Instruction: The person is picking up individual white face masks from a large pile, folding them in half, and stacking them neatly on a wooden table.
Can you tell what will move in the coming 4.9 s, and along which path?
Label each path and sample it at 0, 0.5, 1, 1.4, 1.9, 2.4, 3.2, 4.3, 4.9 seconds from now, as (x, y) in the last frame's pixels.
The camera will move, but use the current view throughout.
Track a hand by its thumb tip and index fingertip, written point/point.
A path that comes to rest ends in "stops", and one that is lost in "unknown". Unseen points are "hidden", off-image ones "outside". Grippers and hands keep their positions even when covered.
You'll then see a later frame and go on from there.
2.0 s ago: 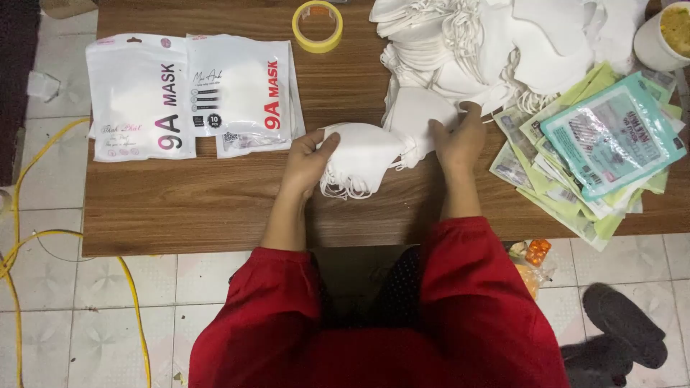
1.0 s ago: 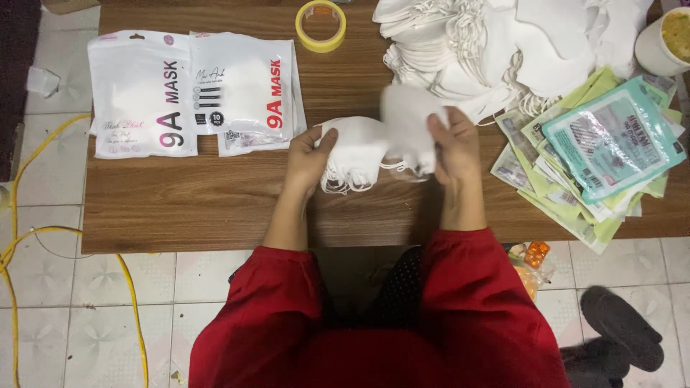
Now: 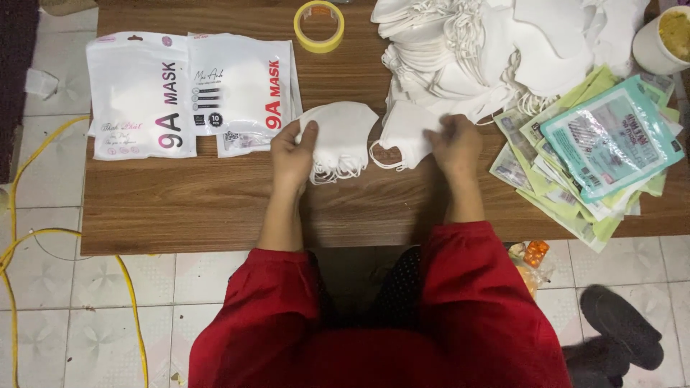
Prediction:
stack of white face masks: (340, 137) (345, 141) (359, 159) (373, 162) (370, 160) (373, 155) (367, 155) (317, 126) (329, 132)
white face mask: (410, 129) (415, 126) (432, 117) (392, 146) (405, 130) (386, 142) hidden hidden hidden
left hand: (315, 121)/(317, 117) (320, 124)/(322, 120) (338, 143)/(347, 128) (356, 128)/(361, 138) (354, 136)/(352, 133) (348, 131)/(351, 125) (348, 134)/(350, 128) (290, 124)/(287, 106) (305, 127)/(306, 110)
right hand: (429, 135)/(443, 123) (444, 122)/(451, 118) (462, 110)/(472, 106) (415, 129)/(424, 127) (428, 125)/(431, 119) (411, 126)/(415, 124) (385, 133)/(391, 129) (428, 127)/(447, 108) (452, 109)/(454, 107)

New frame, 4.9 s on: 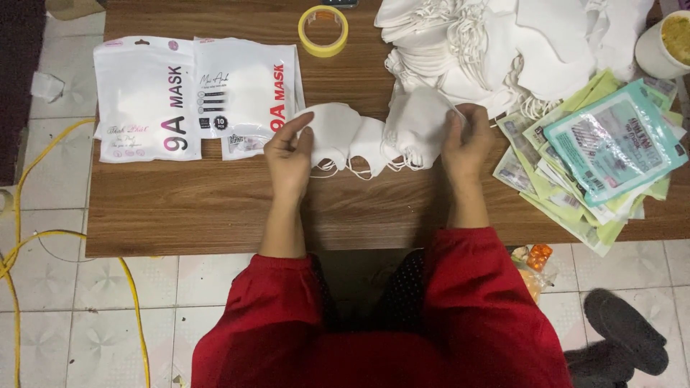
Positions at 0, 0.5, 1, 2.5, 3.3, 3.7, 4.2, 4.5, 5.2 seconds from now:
stack of white face masks: (332, 135) (361, 168) (354, 151) (350, 147) (362, 166) (359, 152) (355, 149) (348, 144) (362, 162)
white face mask: (423, 124) (369, 163) hidden hidden hidden hidden hidden hidden hidden
white face mask: hidden (431, 122) (420, 127) (439, 102) (368, 162) hidden hidden hidden hidden
white face mask: hidden hidden hidden hidden (430, 121) (426, 124) (421, 128) (424, 126) (366, 157)
left hand: (309, 130)/(310, 113) (350, 139)/(352, 137) (328, 131)/(331, 128) (324, 130)/(325, 127) (347, 136)/(351, 137) (327, 132)/(332, 130) (323, 127)/(328, 127) (318, 128)/(323, 125) (346, 136)/(346, 134)
right hand: (454, 113)/(457, 111) (379, 143)/(382, 136) (433, 137)/(453, 114) (445, 119)/(460, 109) (373, 149)/(382, 149) (413, 124)/(416, 120) (442, 129)/(454, 119) (449, 114)/(456, 110) (381, 137)/(387, 135)

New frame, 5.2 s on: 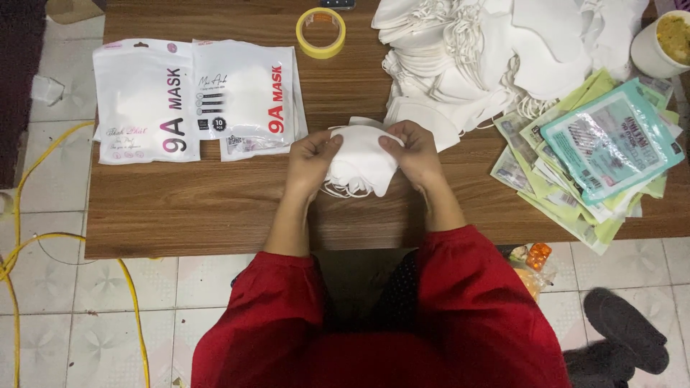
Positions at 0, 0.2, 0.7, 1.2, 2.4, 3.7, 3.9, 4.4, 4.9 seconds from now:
stack of white face masks: (359, 162) (358, 153) (355, 150) (348, 150) (357, 149) (348, 148) (355, 154) (361, 154) (364, 152)
white face mask: (425, 121) (425, 121) (417, 128) (402, 140) hidden hidden hidden hidden hidden
white face mask: hidden hidden hidden hidden (415, 126) (412, 132) (372, 150) (364, 151) hidden
left hand: (343, 136)/(343, 134) (331, 134)/(334, 131) (325, 132)/(327, 128) (324, 132)/(326, 129) (326, 133)/(326, 129) (321, 132)/(323, 126) (332, 133)/(333, 128) (344, 134)/(339, 128) (341, 140)/(326, 107)
right hand: (378, 137)/(384, 135) (397, 129)/(401, 124) (433, 139)/(448, 120) (420, 125)/(424, 119) (427, 143)/(448, 117) (422, 126)/(431, 117) (385, 136)/(392, 129) (373, 138)/(382, 134) (375, 135)/(384, 123)

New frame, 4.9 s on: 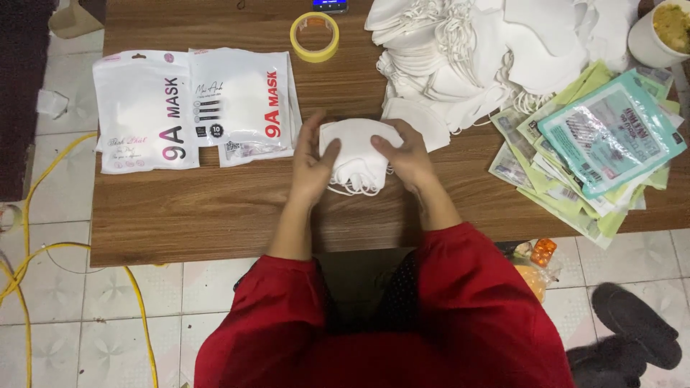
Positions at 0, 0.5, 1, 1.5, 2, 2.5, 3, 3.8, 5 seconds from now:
stack of white face masks: (359, 153) (342, 142) (340, 142) (339, 142) (338, 142) (336, 141) (353, 155) (343, 144) (353, 159)
white face mask: (418, 119) (404, 130) (403, 132) (402, 132) (403, 133) (406, 127) (357, 159) hidden hidden
white face mask: hidden hidden hidden hidden hidden hidden (416, 118) (402, 133) (361, 159)
left hand: (335, 142)/(319, 110) (320, 142)/(325, 127) (320, 142)/(324, 126) (318, 142)/(323, 127) (317, 141)/(323, 127) (316, 142)/(322, 127) (337, 140)/(340, 139) (318, 131)/(323, 131) (332, 139)/(337, 140)
right hand: (369, 136)/(378, 123) (424, 135)/(440, 115) (428, 138)/(441, 123) (427, 139)/(436, 130) (428, 133)/(439, 132) (431, 114)/(438, 110) (369, 138)/(375, 131) (422, 134)/(436, 116) (375, 145)/(382, 137)

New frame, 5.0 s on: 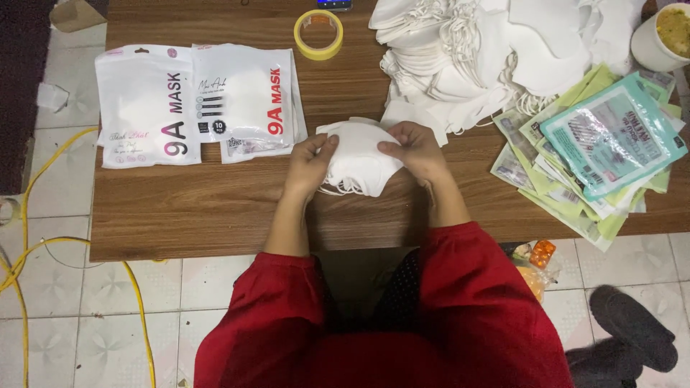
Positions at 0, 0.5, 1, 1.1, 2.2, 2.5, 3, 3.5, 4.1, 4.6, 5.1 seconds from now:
stack of white face masks: (356, 157) (350, 150) (344, 144) (345, 143) (353, 150) (346, 143) (336, 142) (355, 158) (286, 120) (289, 121) (321, 134)
white face mask: (413, 116) (413, 116) (399, 133) (402, 131) (356, 149) hidden hidden hidden hidden hidden hidden
white face mask: hidden hidden hidden hidden (396, 128) (400, 131) (392, 131) (359, 157) hidden hidden hidden
white face mask: hidden hidden hidden hidden hidden hidden hidden hidden (364, 145) (363, 147) (474, 85)
left hand: (335, 137)/(340, 139) (326, 136)/(329, 136) (320, 130)/(326, 131) (320, 129)/(326, 129) (331, 135)/(331, 133) (321, 131)/(324, 128) (318, 132)/(320, 129) (339, 139)/(339, 137) (267, 134)/(278, 117) (267, 137)/(276, 123) (292, 126)/(292, 125)
right hand: (378, 144)/(385, 136) (399, 129)/(404, 121) (427, 132)/(435, 123) (429, 122)/(435, 119) (403, 124)/(406, 118) (413, 140)/(435, 114) (411, 123)/(412, 116) (368, 140)/(373, 136) (378, 151)/(384, 138) (367, 165)/(369, 149) (461, 105)/(466, 97)

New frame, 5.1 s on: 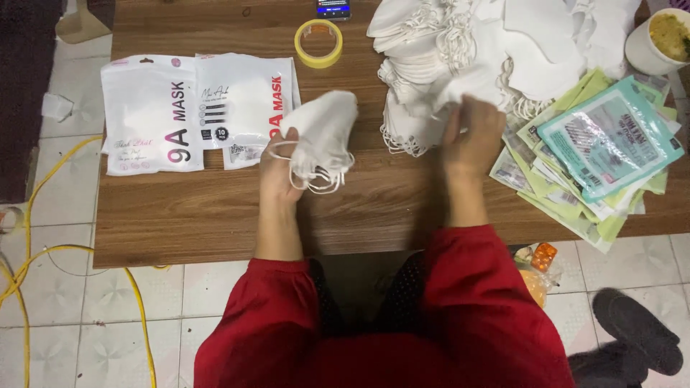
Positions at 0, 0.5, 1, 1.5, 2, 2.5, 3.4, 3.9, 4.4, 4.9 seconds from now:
stack of white face masks: (321, 138) (343, 170) (348, 161) (363, 148) (340, 145) (362, 152) (340, 165) stops
left hand: (292, 130)/(293, 130) (331, 151)/(322, 134) (308, 129)/(323, 140) (317, 124)/(315, 128) (322, 142)/(312, 124) (339, 139)/(324, 121) (321, 121)/(344, 128) (312, 109)/(339, 123) (285, 134)/(315, 140) (265, 158)/(298, 158)
right hand: (457, 108)/(462, 100) (349, 167)/(359, 144) (347, 168)/(356, 147) (360, 153)/(374, 135) (401, 139)/(388, 121) (364, 153)/(375, 140) (358, 164)/(356, 145) (359, 166)/(356, 154) (354, 171)/(356, 153) (361, 157)/(366, 122)

